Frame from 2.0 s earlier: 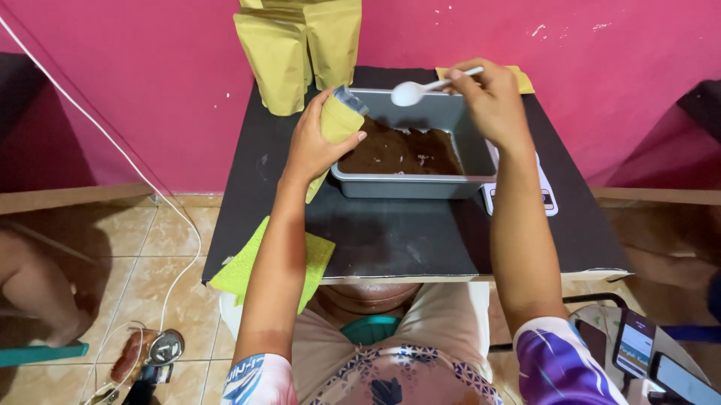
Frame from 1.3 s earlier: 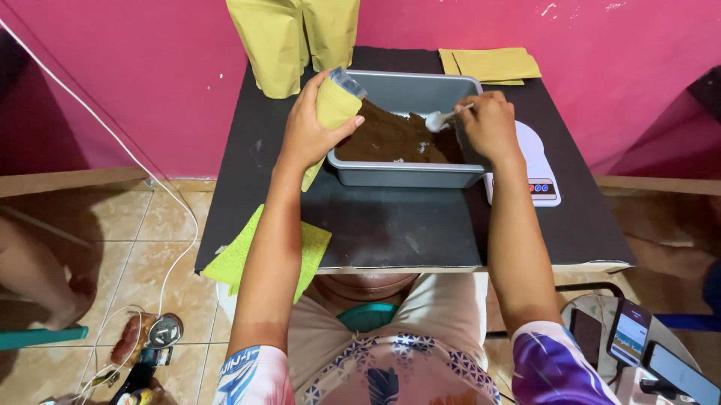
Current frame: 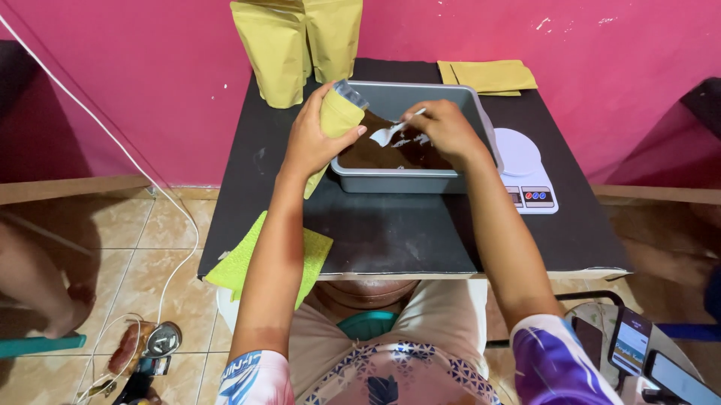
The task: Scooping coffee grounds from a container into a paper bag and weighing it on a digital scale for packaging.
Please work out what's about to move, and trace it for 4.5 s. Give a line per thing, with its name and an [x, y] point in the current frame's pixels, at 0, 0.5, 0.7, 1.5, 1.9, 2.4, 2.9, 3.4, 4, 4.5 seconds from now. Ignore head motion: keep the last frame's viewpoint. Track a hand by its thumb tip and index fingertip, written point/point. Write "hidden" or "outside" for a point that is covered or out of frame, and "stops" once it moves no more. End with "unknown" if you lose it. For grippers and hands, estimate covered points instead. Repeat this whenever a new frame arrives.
white plastic spoon: [395, 128] [398, 138] [403, 135] [409, 126] [426, 64] [403, 68] [399, 140] [409, 137] [401, 128] [378, 133]
right hand: [410, 120]/[403, 122] [407, 135]/[404, 135] [419, 125]/[414, 129] [428, 112]/[423, 114] [457, 47]/[450, 48] [428, 56]/[422, 56] [412, 131]/[404, 134] [423, 124]/[419, 127] [416, 123]/[412, 125] [395, 137]/[386, 129]

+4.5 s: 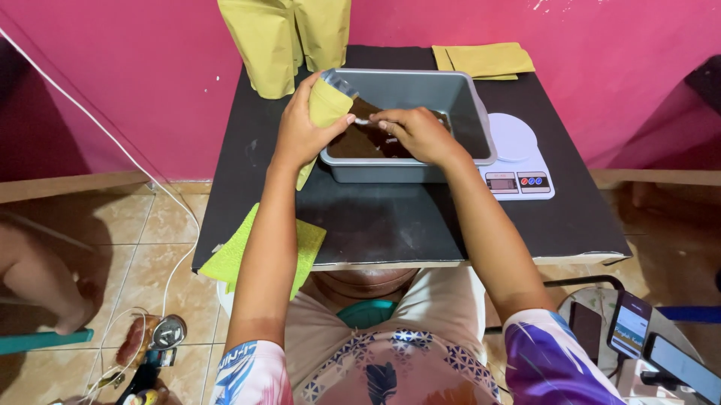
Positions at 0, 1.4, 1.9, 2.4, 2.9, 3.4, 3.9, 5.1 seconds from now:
white plastic spoon: [367, 121] [383, 130] [370, 141] [374, 135] [391, 138] [390, 116] [398, 121] [393, 124]
right hand: [385, 125]/[376, 118] [394, 112]/[394, 125] [384, 128]/[378, 135] [389, 124]/[384, 133] [399, 122]/[395, 131] [403, 115]/[399, 116] stops

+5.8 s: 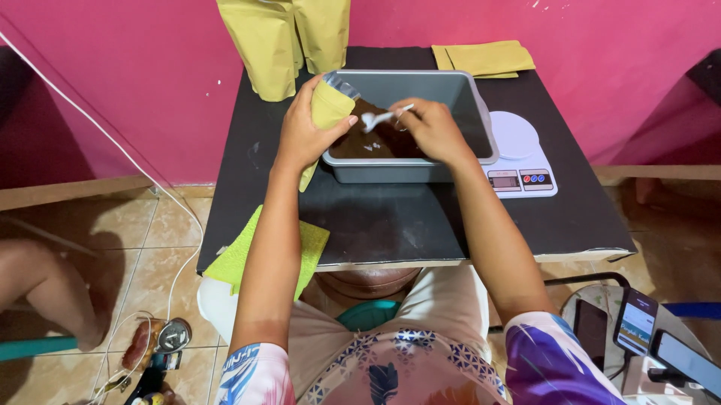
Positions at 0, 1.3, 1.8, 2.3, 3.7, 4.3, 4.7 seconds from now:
open yellow paper pouch with foil lining: [327, 111] [327, 112] [327, 111] [327, 111] [300, 103] [295, 100] [293, 93]
white plastic spoon: [383, 117] [400, 122] [382, 132] [380, 123] [415, 80] [397, 112] [398, 109]
left hand: [352, 120]/[324, 78] [351, 120]/[324, 78] [351, 121]/[324, 78] [350, 121]/[325, 78] [325, 97]/[277, 62] [320, 102]/[272, 75] [321, 105]/[271, 86]
right hand: [401, 114]/[394, 114] [414, 113]/[409, 115] [393, 128]/[387, 129] [399, 114]/[390, 119] [441, 84]/[430, 79] [415, 115]/[409, 110] [412, 113]/[404, 105]

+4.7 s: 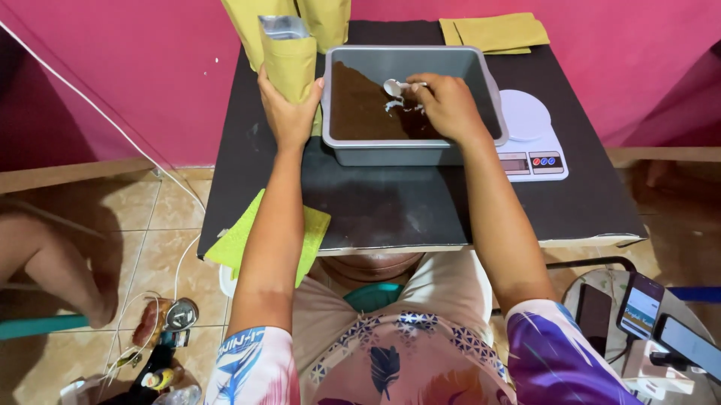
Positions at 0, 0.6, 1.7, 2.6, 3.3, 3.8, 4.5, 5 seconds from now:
open yellow paper pouch with foil lining: [292, 71] [302, 73] [306, 73] stops
white plastic spoon: [402, 87] [396, 84] [391, 100] [385, 97] [392, 94] [383, 105] [420, 91] [411, 95]
left hand: [320, 83]/[268, 63] [325, 87]/[294, 64] [328, 94]/[300, 63] [329, 94]/[300, 63] [336, 92]/[300, 62] [339, 90]/[301, 60] [339, 90]/[302, 61] [330, 95]/[301, 64]
right hand: [416, 91]/[409, 83] [413, 89]/[408, 82] [406, 94]/[399, 96] [409, 95]/[400, 91] [411, 95]/[405, 93] [403, 107]/[393, 104] [429, 95]/[425, 90] [422, 95]/[422, 96]

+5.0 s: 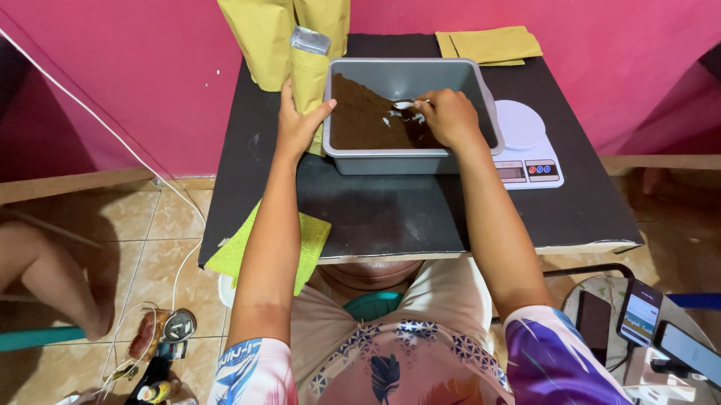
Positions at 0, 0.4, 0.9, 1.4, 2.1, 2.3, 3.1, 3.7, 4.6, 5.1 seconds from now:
open yellow paper pouch with foil lining: [309, 85] [308, 85] [307, 84] [307, 84] [307, 84] [307, 86] [313, 109] [323, 107] stops
white plastic spoon: [409, 105] [404, 108] [407, 99] [413, 98] [413, 102] [402, 102] [394, 118] [383, 119] [407, 72] [362, 84]
left hand: [330, 105]/[302, 75] [330, 105]/[302, 74] [329, 104]/[301, 75] [329, 104]/[302, 75] [328, 103]/[300, 74] [334, 101]/[300, 73] [330, 124]/[306, 81] [349, 125]/[317, 60] [351, 118]/[327, 63] [352, 118]/[327, 64]
right hand: [420, 104]/[420, 105] [419, 114]/[418, 113] [421, 103]/[419, 103] [434, 100]/[434, 96] [434, 106]/[427, 98] [426, 100]/[421, 98] [412, 119]/[406, 118] [396, 118]/[390, 115] [437, 69]/[433, 68] [393, 89]/[384, 81]

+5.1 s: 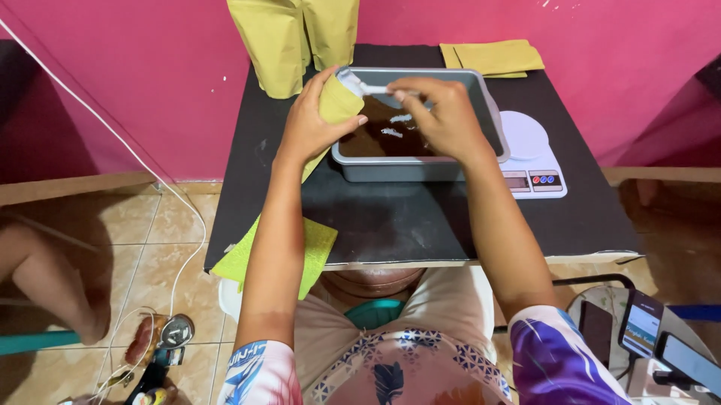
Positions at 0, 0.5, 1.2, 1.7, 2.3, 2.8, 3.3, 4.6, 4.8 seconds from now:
open yellow paper pouch with foil lining: [335, 108] [309, 100] [265, 86] [313, 94] stops
white plastic spoon: [373, 90] [389, 105] [383, 105] [381, 108] [384, 121] [409, 125] [393, 112] [392, 108] [400, 105]
left hand: [360, 123]/[337, 70] [333, 111]/[292, 67] [302, 91]/[238, 65] [345, 103]/[295, 56] [345, 97]/[302, 57] [345, 98]/[303, 56] [345, 97]/[304, 56] [344, 102]/[303, 57] [344, 105]/[303, 54]
right hand: [403, 96]/[395, 88] [404, 102]/[406, 94] [388, 92]/[389, 90] [393, 109]/[388, 107] [403, 102]/[401, 107] [424, 98]/[426, 103] [409, 103]/[411, 105] [410, 104]/[409, 100] [417, 101]/[415, 97]

